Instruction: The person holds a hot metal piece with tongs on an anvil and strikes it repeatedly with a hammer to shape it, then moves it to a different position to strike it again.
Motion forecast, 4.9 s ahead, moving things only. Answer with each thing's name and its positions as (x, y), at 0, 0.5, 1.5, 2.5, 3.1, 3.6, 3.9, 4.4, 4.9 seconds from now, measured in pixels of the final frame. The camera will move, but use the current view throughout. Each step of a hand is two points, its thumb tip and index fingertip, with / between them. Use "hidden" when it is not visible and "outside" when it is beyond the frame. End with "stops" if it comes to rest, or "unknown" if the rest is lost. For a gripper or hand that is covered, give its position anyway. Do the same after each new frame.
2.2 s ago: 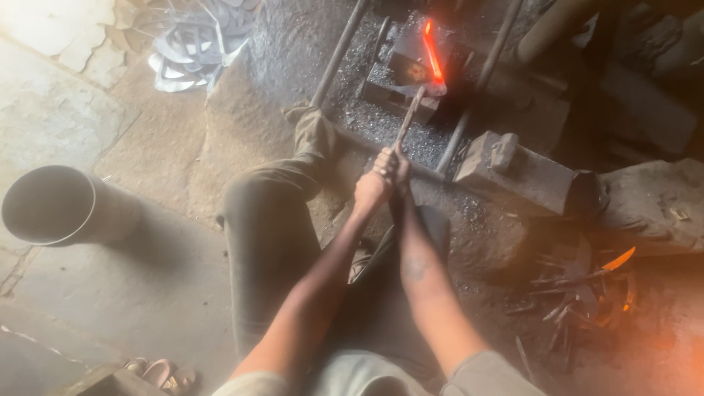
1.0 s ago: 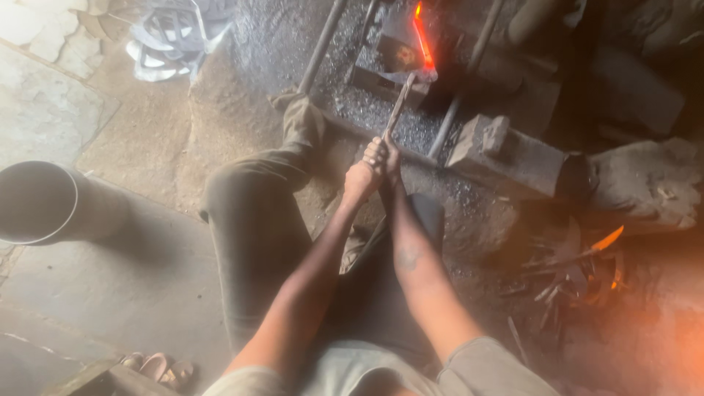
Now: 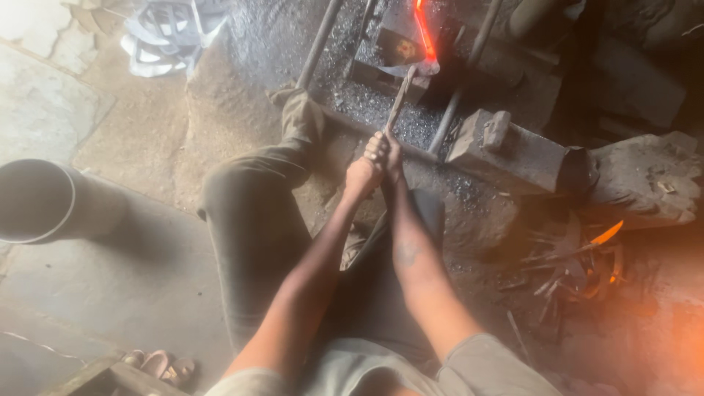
long metal tongs: (397, 106) (395, 114) (396, 110) (393, 113) (391, 105) (401, 117) (399, 120) (395, 106) (396, 110)
sickle blade with long glowing tang: (429, 49) (416, 40) (415, 31) (407, 37) (417, 47) (416, 39) (425, 45) (422, 46) (416, 30)
left hand: (377, 160)/(376, 172) (384, 173)/(386, 191) (382, 165)/(382, 186) (379, 164)/(382, 185) (374, 164)/(373, 174) (389, 166)/(389, 186) (388, 167)/(388, 189) (381, 168)/(377, 184) (383, 165)/(384, 188)
right hand: (389, 123)/(385, 139) (379, 141)/(381, 156) (377, 135)/(377, 149) (375, 139)/(375, 148) (382, 125)/(377, 132) (381, 140)/(387, 147) (382, 141)/(383, 148) (381, 132)/(377, 141) (377, 137)/(381, 146)

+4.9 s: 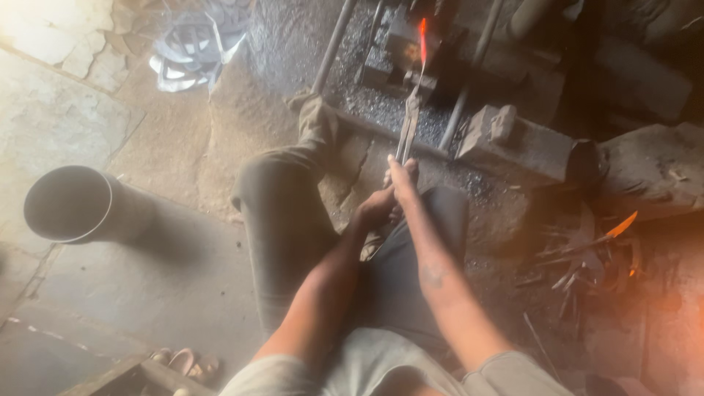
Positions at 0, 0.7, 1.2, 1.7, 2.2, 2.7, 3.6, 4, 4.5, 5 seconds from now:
long metal tongs: (408, 129) (407, 141) (408, 142) (406, 129) (410, 131) (406, 127) (411, 138) (412, 138) (410, 146) (407, 134)
sickle blade with long glowing tang: (424, 57) (431, 78) (429, 78) (430, 74) (427, 62) (433, 76) (430, 89) (432, 74) (433, 80) (430, 80)
left hand: (398, 179)/(399, 200) (397, 187)/(400, 205) (399, 185)/(399, 204) (396, 180)/(395, 195) (398, 179)/(398, 200) (392, 184)/(390, 193) (399, 195)/(397, 205) (405, 183)/(404, 205) (403, 188)/(405, 204) (399, 187)/(399, 200)
right hand: (391, 155)/(395, 163) (392, 161)/(394, 170) (392, 164)/(394, 171) (394, 149)/(392, 159) (392, 155)/(394, 163) (398, 148)/(386, 150) (403, 159)/(394, 162) (396, 162)/(396, 170) (396, 161)/(397, 170) (395, 156)/(390, 164)

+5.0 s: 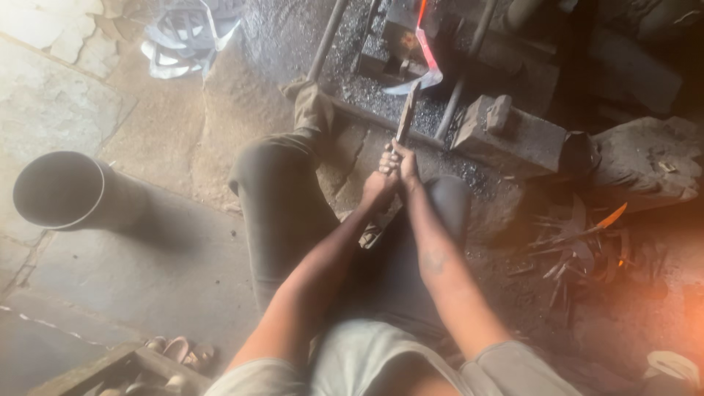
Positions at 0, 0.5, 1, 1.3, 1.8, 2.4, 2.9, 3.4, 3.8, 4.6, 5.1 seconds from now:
long metal tongs: (406, 116) (409, 120) (407, 114) (414, 118) (412, 124) (417, 120) (412, 127) (412, 119) (394, 128) (355, 83) (522, 197)
sickle blade with long glowing tang: (430, 59) (425, 46) (432, 61) (429, 49) (437, 67) (441, 57) (439, 63) (438, 73) (399, 54) hidden hidden
left hand: (397, 169)/(396, 182) (398, 169)/(401, 189) (394, 171)/(391, 181) (412, 174)/(410, 186) (403, 170)/(402, 190) (407, 167)/(408, 186) (404, 169)/(404, 188) (398, 173)/(397, 189) (399, 159)/(381, 167) (392, 181)/(380, 182) (379, 174)/(369, 187)
right hand: (393, 138)/(388, 146) (392, 146)/(395, 154) (399, 135)/(390, 140) (395, 144)/(399, 152) (398, 144)/(396, 151) (400, 144)/(401, 153) (398, 143)/(399, 151) (401, 139)/(399, 150) (399, 165)/(400, 171) (363, 102)/(365, 105) (515, 220)/(516, 221)

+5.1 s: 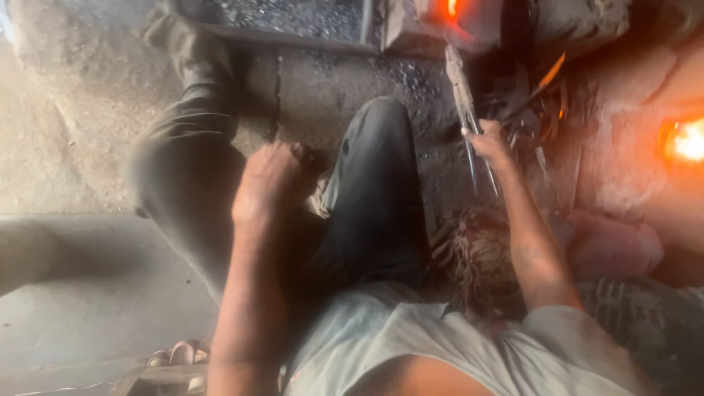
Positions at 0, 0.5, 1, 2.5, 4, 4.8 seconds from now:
long metal tongs: (464, 101) (460, 103) (437, 70) outside (304, 5) (312, 18)
sickle blade with thick glowing tang: (455, 27) (453, 44) outside outside outside outside
left hand: (310, 162)/(304, 179) (339, 155)/(311, 172) (403, 141)/(382, 148) (326, 54)/(330, 77) (320, 83)/(317, 91) (319, 97)/(320, 104)
right hand: (463, 130)/(463, 129) (457, 125)/(454, 123) (422, 86)/(424, 98) (305, 29)/(317, 43) (310, 29)/(305, 49) (316, 44)/(316, 64)

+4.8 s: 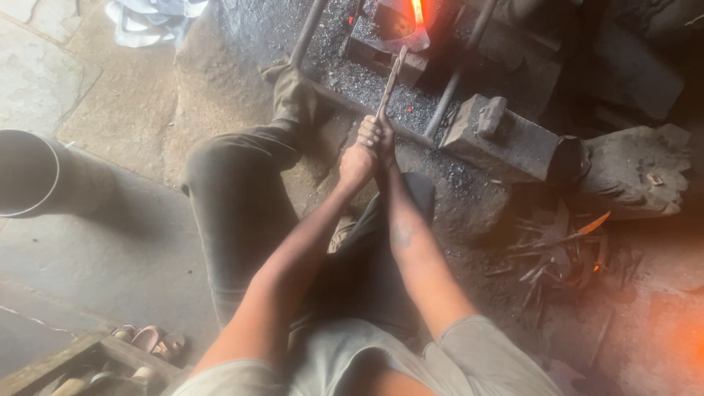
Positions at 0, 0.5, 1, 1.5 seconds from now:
long metal tongs: (388, 89) (387, 107) (391, 106) (393, 75)
left hand: (369, 146)/(369, 153) (375, 158)/(377, 176) (380, 165)/(381, 186) (371, 139)/(369, 151)
right hand: (384, 108)/(378, 123) (378, 120)/(374, 137) (376, 126)/(378, 145) (384, 96)/(382, 117)

